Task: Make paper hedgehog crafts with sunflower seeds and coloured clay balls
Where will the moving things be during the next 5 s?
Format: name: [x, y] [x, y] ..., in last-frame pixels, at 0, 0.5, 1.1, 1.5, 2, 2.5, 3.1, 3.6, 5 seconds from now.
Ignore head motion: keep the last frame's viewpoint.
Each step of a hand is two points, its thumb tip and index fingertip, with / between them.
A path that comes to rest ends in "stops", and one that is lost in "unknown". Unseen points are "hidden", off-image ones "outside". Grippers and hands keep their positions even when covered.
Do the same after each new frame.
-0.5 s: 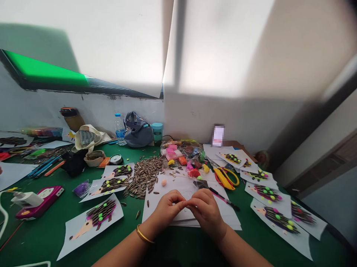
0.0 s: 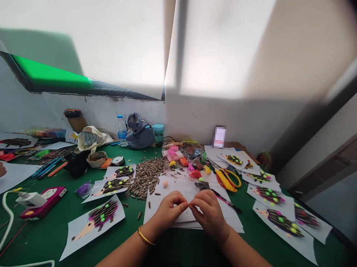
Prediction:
small piece of clay: [189, 204] [187, 201] [191, 201] [191, 199] [189, 202] [189, 199] [190, 196] [192, 194] [198, 190]
left hand: [190, 203]/[187, 208] [190, 201]/[188, 208] [190, 203]/[188, 206] [189, 202]/[187, 202] [188, 203]/[187, 204] [188, 204]/[187, 204] [185, 201]/[187, 199] [183, 199]/[186, 196] [182, 197]/[182, 197]
right hand: [192, 205]/[191, 205] [191, 205]/[188, 202] [195, 203]/[191, 203] [195, 201]/[188, 195] [192, 202]/[191, 203] [193, 201]/[188, 199] [196, 199]/[189, 196] [192, 197]/[192, 192] [201, 190]/[197, 190]

